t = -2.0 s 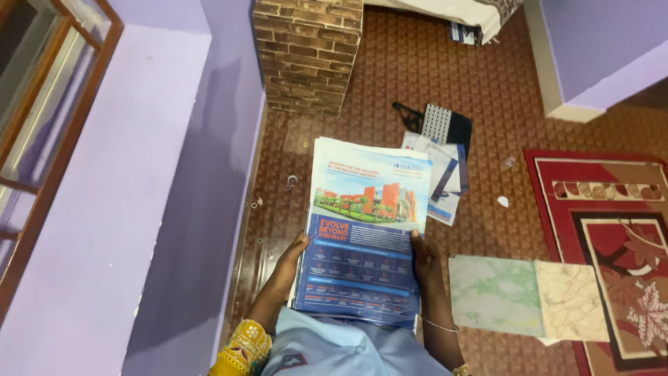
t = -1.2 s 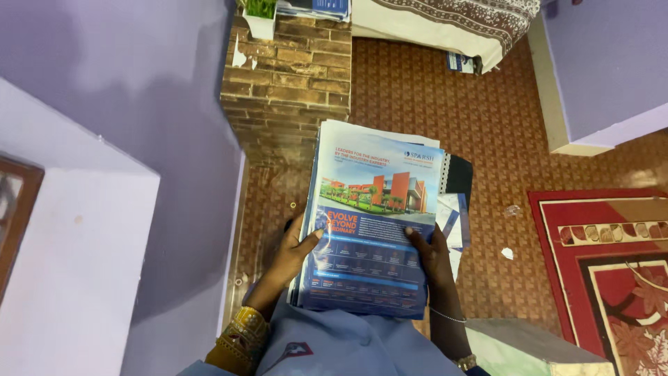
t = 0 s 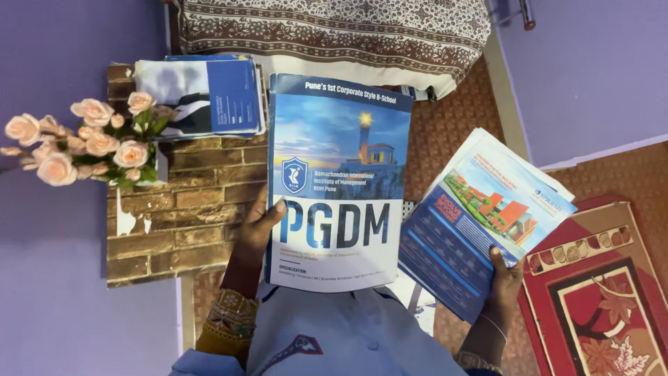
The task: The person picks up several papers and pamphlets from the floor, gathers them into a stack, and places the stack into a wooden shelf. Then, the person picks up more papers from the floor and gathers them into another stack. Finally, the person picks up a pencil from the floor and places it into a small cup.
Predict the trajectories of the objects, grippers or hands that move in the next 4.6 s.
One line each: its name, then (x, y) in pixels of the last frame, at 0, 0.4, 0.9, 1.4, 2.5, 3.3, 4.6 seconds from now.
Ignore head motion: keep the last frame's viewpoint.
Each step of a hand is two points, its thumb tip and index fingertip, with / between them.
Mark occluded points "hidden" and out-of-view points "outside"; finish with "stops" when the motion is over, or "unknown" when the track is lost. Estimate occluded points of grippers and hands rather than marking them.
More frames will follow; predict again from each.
stack of blue and orange Evolve flyers: (482, 225) (446, 97) hidden hidden hidden hidden hidden
blue and white PGDM brochure: (337, 184) (384, 68) (377, 5) outside outside outside outside
left hand: (283, 206)/(288, 179) (336, 90)/(333, 78) (341, 7)/outside outside outside (247, 27)/(221, 39) outside
right hand: (494, 246)/(501, 235) (440, 132)/(428, 127) (419, 53)/(412, 55) outside outside outside outside

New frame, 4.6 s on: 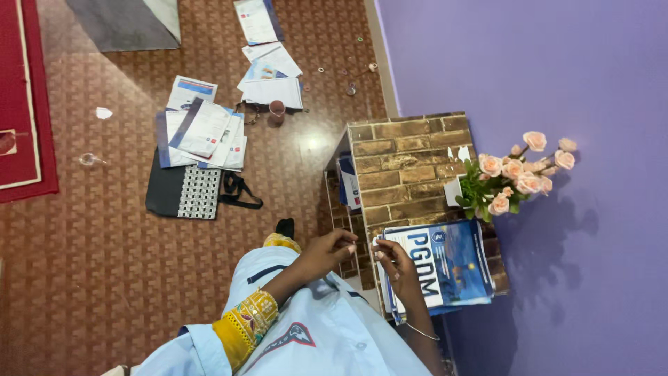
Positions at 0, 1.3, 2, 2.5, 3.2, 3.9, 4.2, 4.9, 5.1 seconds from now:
left hand: (353, 250)/(354, 239) (267, 75)/(272, 77) outside outside outside outside outside outside outside
right hand: (379, 254)/(377, 243) (274, 68)/(272, 68) outside outside outside outside outside outside outside

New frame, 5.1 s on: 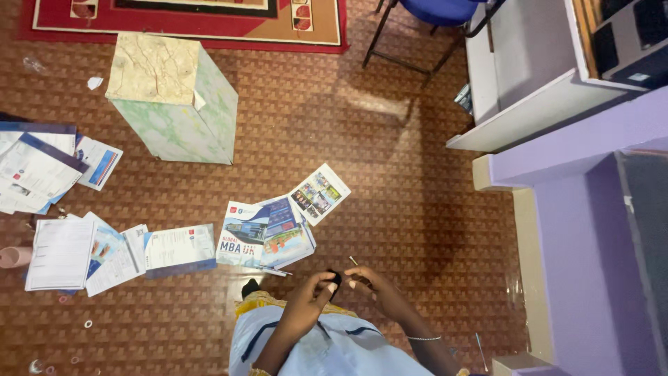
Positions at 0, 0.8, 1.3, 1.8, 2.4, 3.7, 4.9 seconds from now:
light blue DGU brochure: (319, 194) (319, 194) (319, 194) (319, 194) (285, 115) (194, 187) (174, 194)
Global MBA UK brochure: (242, 234) (242, 234) (242, 234) (242, 234) (242, 234) hidden (216, 176)
left hand: (334, 290)/(332, 278) (317, 184)/(317, 180) (274, 159)/(276, 158) (262, 162)/(263, 161) (255, 163)/(241, 157) (196, 211)/(192, 208) (171, 223)/(167, 221)
right hand: (352, 285)/(348, 274) (328, 164)/(326, 167) (317, 141)/(318, 144) (312, 138)/(315, 137) (300, 132)/(302, 125) (217, 166)/(219, 165) (215, 133)/(208, 128)

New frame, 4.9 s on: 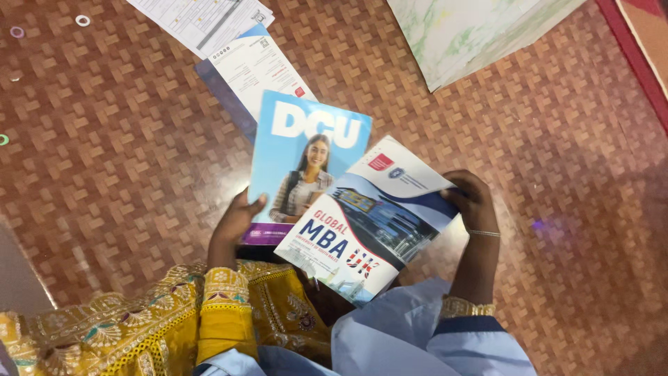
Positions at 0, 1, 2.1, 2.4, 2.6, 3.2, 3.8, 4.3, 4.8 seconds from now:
light blue DGU brochure: (305, 162) (318, 122) (312, 124) (285, 111) (290, 106) (316, 176) (312, 176) (408, 184) hidden
Global MBA UK brochure: (371, 219) (311, 205) (301, 202) (278, 190) (284, 181) hidden hidden hidden hidden
stack of blue and orange Evolve flyers: (392, 226) (392, 226) (380, 221) (407, 237) (459, 231) (350, 216) (343, 223) (402, 213) (371, 222)
left hand: (265, 195)/(264, 182) (281, 198)/(279, 179) (279, 196)/(277, 180) (266, 188)/(260, 171) (271, 184)/(265, 166) (317, 216)/(319, 209) (317, 223)/(313, 211) (338, 208)/(346, 197) (333, 203)/(337, 195)
right hand: (441, 194)/(444, 179) (376, 230)/(411, 232) (388, 231)/(391, 225) (428, 242)/(441, 229) (475, 243)/(489, 225) (372, 234)/(387, 206) (371, 227)/(385, 220) (433, 224)/(421, 218) (405, 212)/(398, 206)

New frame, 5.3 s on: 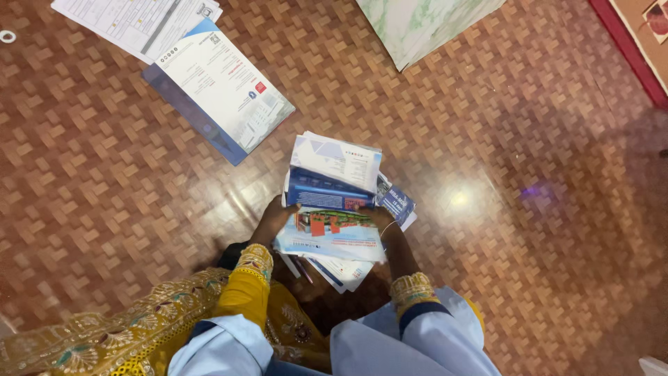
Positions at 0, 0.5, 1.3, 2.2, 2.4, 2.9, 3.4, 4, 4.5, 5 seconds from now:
stack of blue and orange Evolve flyers: (334, 204) (309, 213) (284, 201) hidden hidden hidden hidden hidden hidden hidden
stack of MBA-MDP flyers: (365, 245) (365, 245) (439, 199) (331, 218) (340, 223) (381, 231) (362, 238) outside hidden hidden
left hand: (301, 206)/(297, 199) (276, 220)/(270, 206) (253, 217)/(245, 203) (305, 231)/(298, 210) (313, 235)/(307, 209) (321, 226)/(326, 210) (320, 249)/(320, 232) outside/(340, 362) outside unknown
right hand: (357, 208)/(358, 202) (373, 226)/(385, 223) (464, 213)/(473, 191) (351, 226)/(370, 206) (371, 232)/(366, 213) (392, 226)/(389, 208) (384, 233)/(385, 219) outside outside unknown

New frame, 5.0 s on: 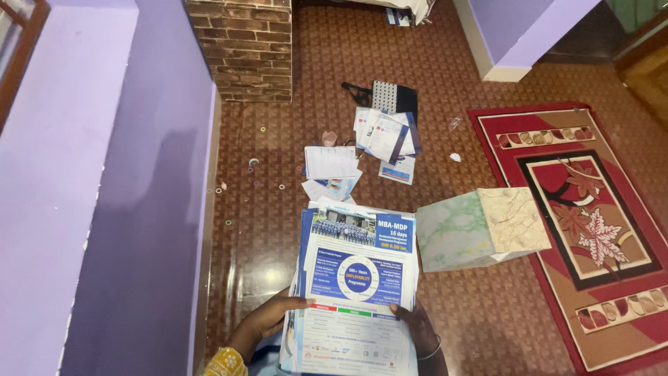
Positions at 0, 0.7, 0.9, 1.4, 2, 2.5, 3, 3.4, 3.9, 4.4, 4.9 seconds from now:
stack of MBA-MDP flyers: (356, 290) (345, 239) (346, 232) (293, 164) (323, 114) (317, 85) (299, 71) (280, 55) (257, 57) (253, 71) (247, 99)
left hand: (310, 303)/(319, 287) (306, 268)/(313, 257) (306, 259)/(314, 251) (261, 182)/(271, 185) (298, 131)/(304, 133) (299, 100)/(301, 104) (284, 81)/(288, 86) (270, 63)/(270, 66) (256, 64)/(252, 69) (254, 78)/(253, 83) (250, 110)/(249, 114)
right hand: (392, 306)/(386, 290) (387, 237)/(377, 233) (383, 232)/(380, 227) (323, 152)/(318, 159) (342, 107)/(341, 108) (330, 76)/(330, 79) (307, 64)/(307, 67) (289, 49)/(288, 51) (262, 48)/(259, 52) (254, 62)/(251, 69) (247, 89)/(244, 95)

